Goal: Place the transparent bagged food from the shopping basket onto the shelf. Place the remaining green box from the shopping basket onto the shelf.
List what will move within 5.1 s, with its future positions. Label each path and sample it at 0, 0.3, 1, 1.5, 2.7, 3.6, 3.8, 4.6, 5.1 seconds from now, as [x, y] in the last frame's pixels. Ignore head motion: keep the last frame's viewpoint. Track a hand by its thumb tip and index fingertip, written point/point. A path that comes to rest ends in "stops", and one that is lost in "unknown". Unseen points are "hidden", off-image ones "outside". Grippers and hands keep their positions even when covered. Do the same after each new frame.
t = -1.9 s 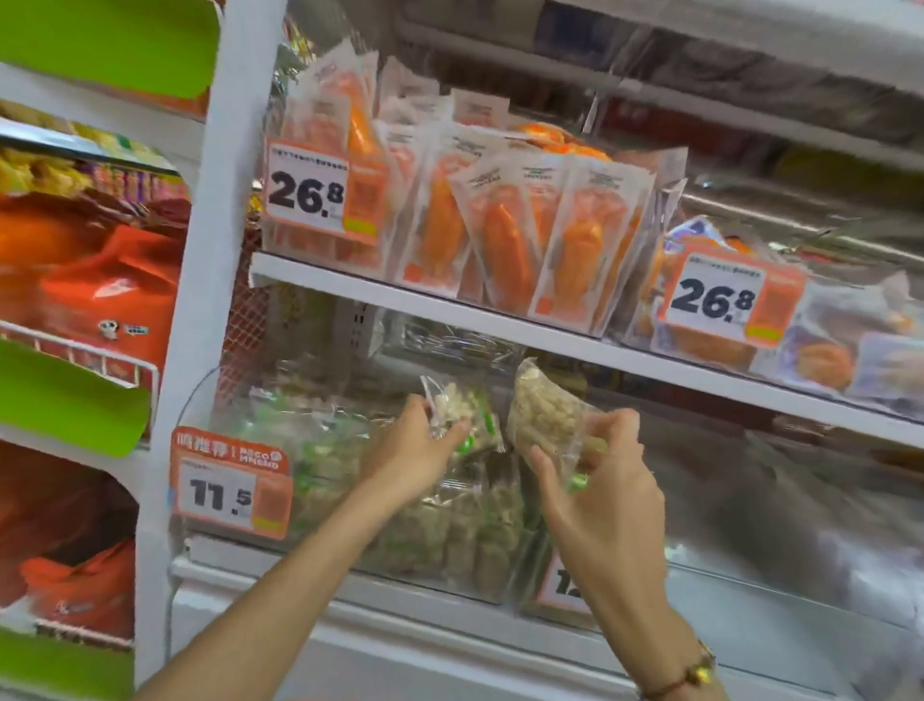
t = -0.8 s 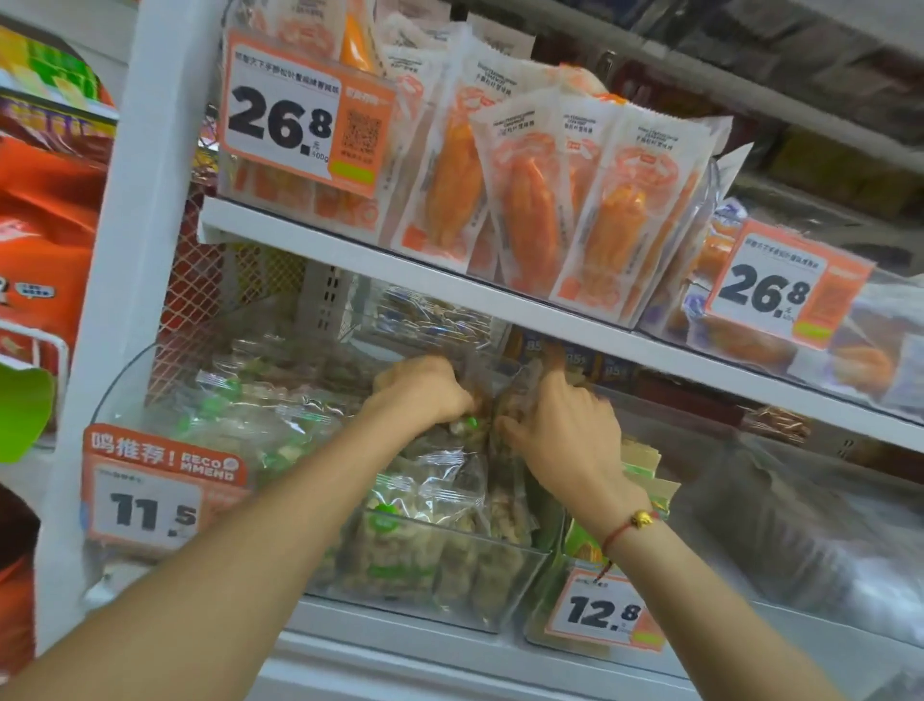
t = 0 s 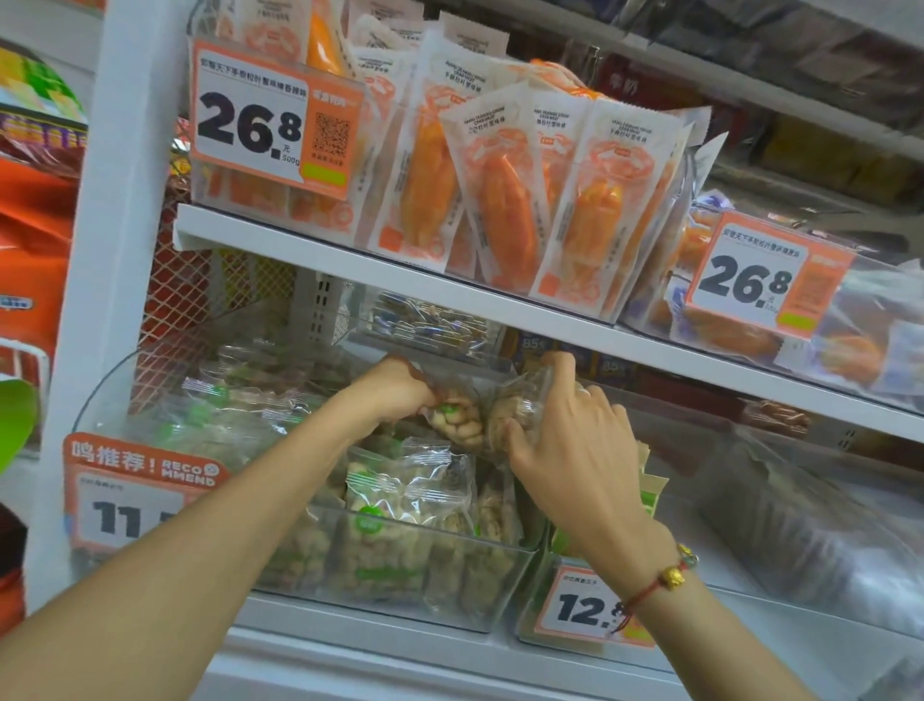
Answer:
clear snack bag with green label: [453, 416] [459, 426] [462, 438] [468, 432] hidden hidden hidden hidden hidden
clear bag of nuts: [517, 413] [496, 430] [494, 445] [495, 444] hidden hidden hidden hidden hidden
left hand: [439, 399]/[429, 405] [452, 392]/[437, 393] [454, 428]/[470, 398] [460, 419]/[461, 415] [408, 456]/[389, 417] outside/[395, 699] outside outside outside
right hand: [511, 402]/[541, 364] [497, 399]/[512, 392] [496, 443]/[497, 428] [490, 452]/[497, 442] [480, 481]/[440, 463] outside outside outside outside

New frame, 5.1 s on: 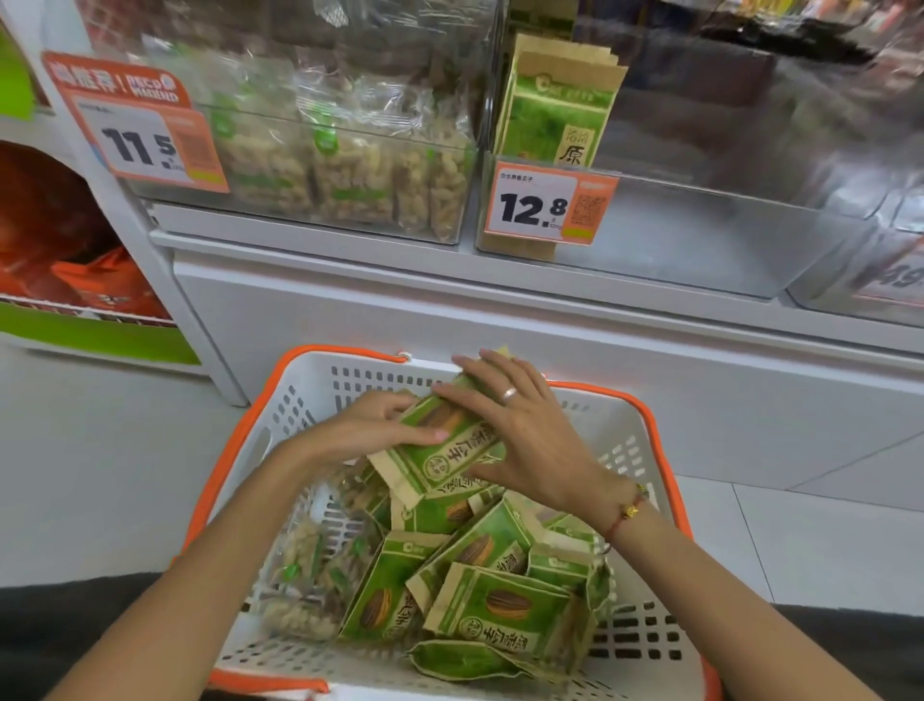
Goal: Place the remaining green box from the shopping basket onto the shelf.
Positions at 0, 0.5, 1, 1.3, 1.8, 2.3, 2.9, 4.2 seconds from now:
green sunflower seed packet: [440, 437] [329, 376] [385, 356] [492, 184] outside hidden hidden hidden
green sunflower seed packet: [448, 509] [445, 504] [469, 383] [492, 322] [748, 107] [627, 97] [605, 80] [599, 81]
left hand: [453, 439]/[455, 423] [359, 385]/[369, 371] [413, 363]/[426, 366] [489, 313]/[484, 287] outside [502, 33]/[498, 6] [504, 34]/[516, 12] [588, 74]/[537, 20]
right hand: [454, 468]/[440, 375] [461, 501]/[449, 458] [490, 403]/[475, 396] [491, 362]/[526, 332] [713, 128]/[666, 156] [616, 104]/[629, 98] [589, 100]/[627, 89] [594, 111]/[614, 104]

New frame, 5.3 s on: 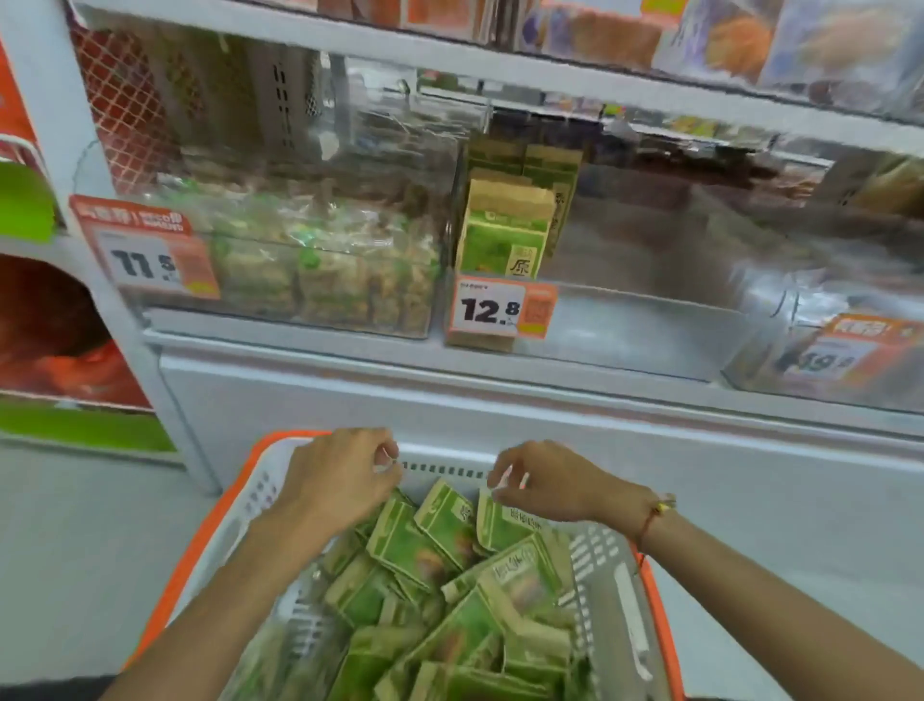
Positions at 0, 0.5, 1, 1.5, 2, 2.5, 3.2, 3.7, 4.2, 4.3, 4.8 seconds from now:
green sunflower seed packet: [407, 543] [406, 548] [378, 526] [356, 513] [423, 478] [527, 307] hidden hidden hidden hidden hidden
green sunflower seed packet: [508, 525] [508, 525] [528, 563] [446, 501] [431, 470] [577, 299] [548, 203] [549, 218] [547, 220] [550, 230] [560, 243]
left hand: [403, 454]/[402, 447] [402, 543]/[378, 501] [356, 503]/[352, 501] [345, 433]/[367, 450] [442, 417]/[435, 391] [503, 158]/[484, 159] [531, 221]/[464, 153] [529, 247]/[470, 155] [536, 239]/[466, 153] [532, 236]/[469, 157] [489, 251]/[484, 191]
right hand: [490, 489]/[486, 485] [504, 592]/[461, 564] [529, 552]/[535, 540] [456, 468]/[446, 464] [442, 442]/[452, 429] [559, 276]/[559, 272] [545, 211]/[568, 192] [530, 246]/[561, 228] [542, 247]/[561, 228] [549, 250]/[568, 231] [589, 253]/[582, 242]

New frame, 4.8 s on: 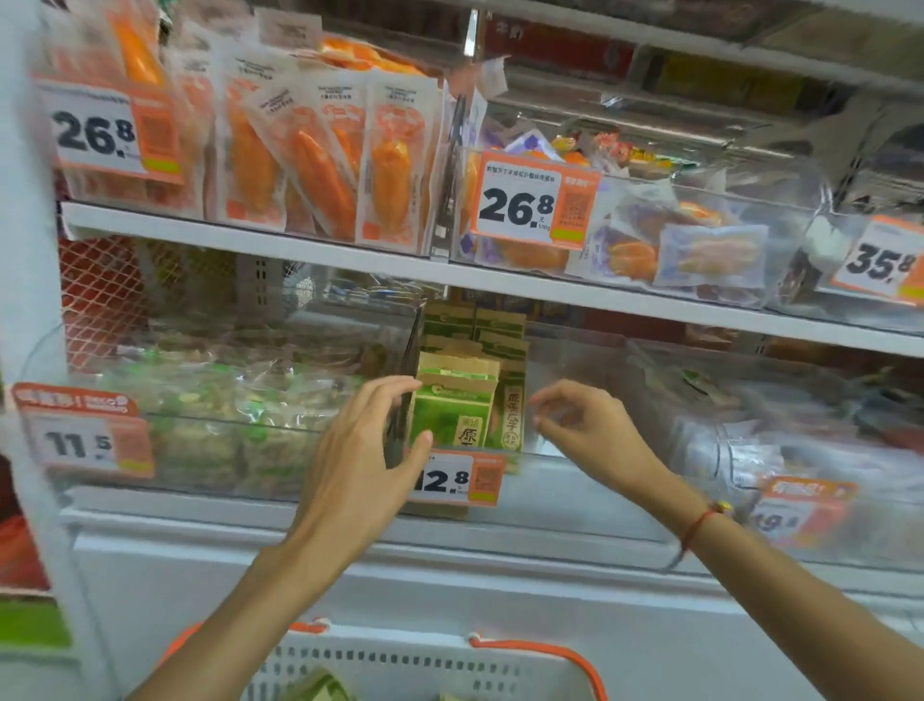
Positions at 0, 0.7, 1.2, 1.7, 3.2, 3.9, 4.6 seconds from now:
green sunflower seed packet: outside outside outside outside [668, 357] hidden hidden
green sunflower seed packet: hidden outside outside outside [626, 405] [508, 419] [504, 407]
left hand: [431, 432]/[425, 377] outside outside outside [539, 420]/[515, 345] [473, 391]/[449, 343] [503, 366]/[502, 325]
right hand: [530, 422]/[523, 412] outside outside outside [610, 423]/[668, 374] [503, 431]/[503, 403] [493, 414]/[512, 394]

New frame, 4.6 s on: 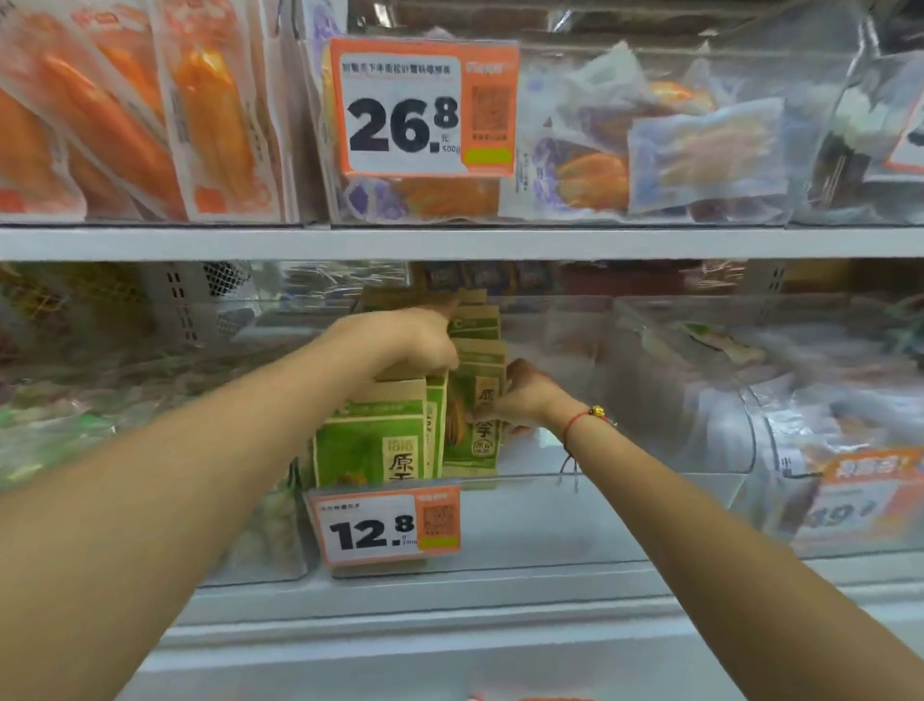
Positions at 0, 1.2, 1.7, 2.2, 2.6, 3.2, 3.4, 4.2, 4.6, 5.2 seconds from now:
left hand: [456, 359]/[452, 307] [448, 355]/[456, 298] [451, 364]/[476, 304] [457, 351]/[459, 303] [469, 350]/[454, 299] [331, 368]/[351, 334] [274, 442]/[300, 401] outside outside outside
right hand: [459, 419]/[484, 389] [476, 415]/[498, 392] [469, 420]/[480, 402] [475, 406]/[487, 383] [483, 401]/[493, 379] [512, 394]/[511, 369] [467, 459]/[449, 454] outside outside outside

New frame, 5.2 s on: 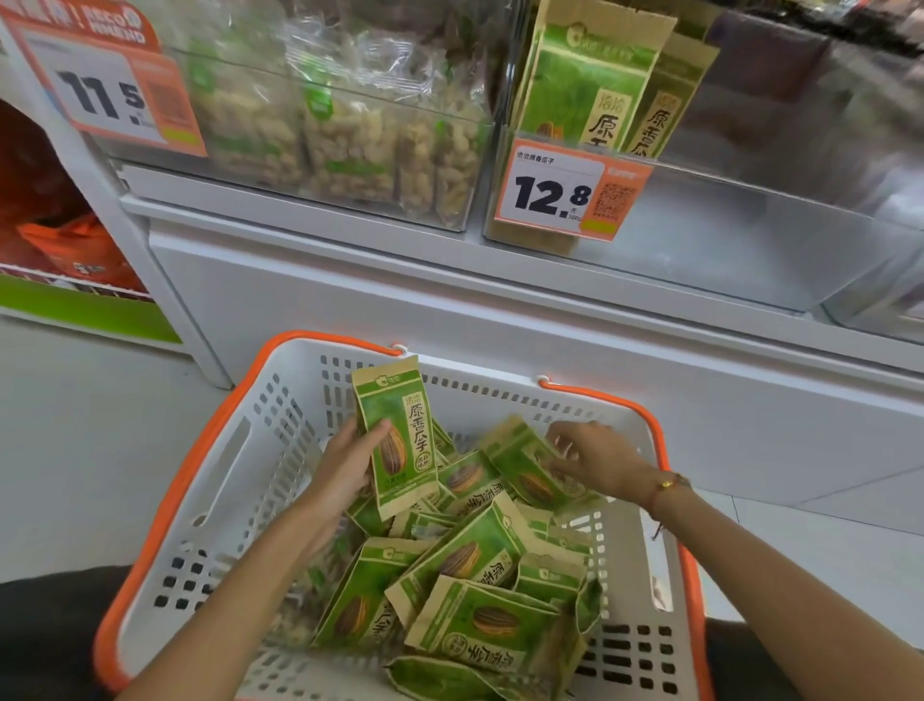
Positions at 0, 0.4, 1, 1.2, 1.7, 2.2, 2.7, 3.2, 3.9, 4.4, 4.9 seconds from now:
green sunflower seed packet: [397, 437] [418, 445] [377, 445] [374, 442] [398, 397] [600, 224] outside hidden hidden hidden hidden
green sunflower seed packet: [534, 465] [426, 422] [371, 427] [376, 430] [408, 390] [632, 225] outside hidden hidden hidden hidden
green sunflower seed packet: [461, 558] [461, 558] [453, 547] [469, 513] [442, 435] [706, 284] [886, 53] [657, 131] [641, 129] [635, 138] [663, 117]
left hand: [393, 421]/[394, 400] [397, 377]/[425, 385] [340, 396]/[373, 417] [354, 397]/[362, 407] [424, 387]/[414, 371] [707, 253]/[659, 165] [812, 97]/outside [646, 111]/outside [634, 106]/[634, 3] [646, 88]/[643, 3] outside
right hand: [539, 452]/[546, 447] [441, 418]/[437, 406] [485, 548]/[482, 506] [502, 502]/[489, 486] [442, 399]/[449, 361] [690, 306]/[650, 235] [808, 115]/outside [649, 144]/[672, 98] [636, 164]/[652, 111] [647, 161]/[647, 137] [720, 115]/[729, 89]

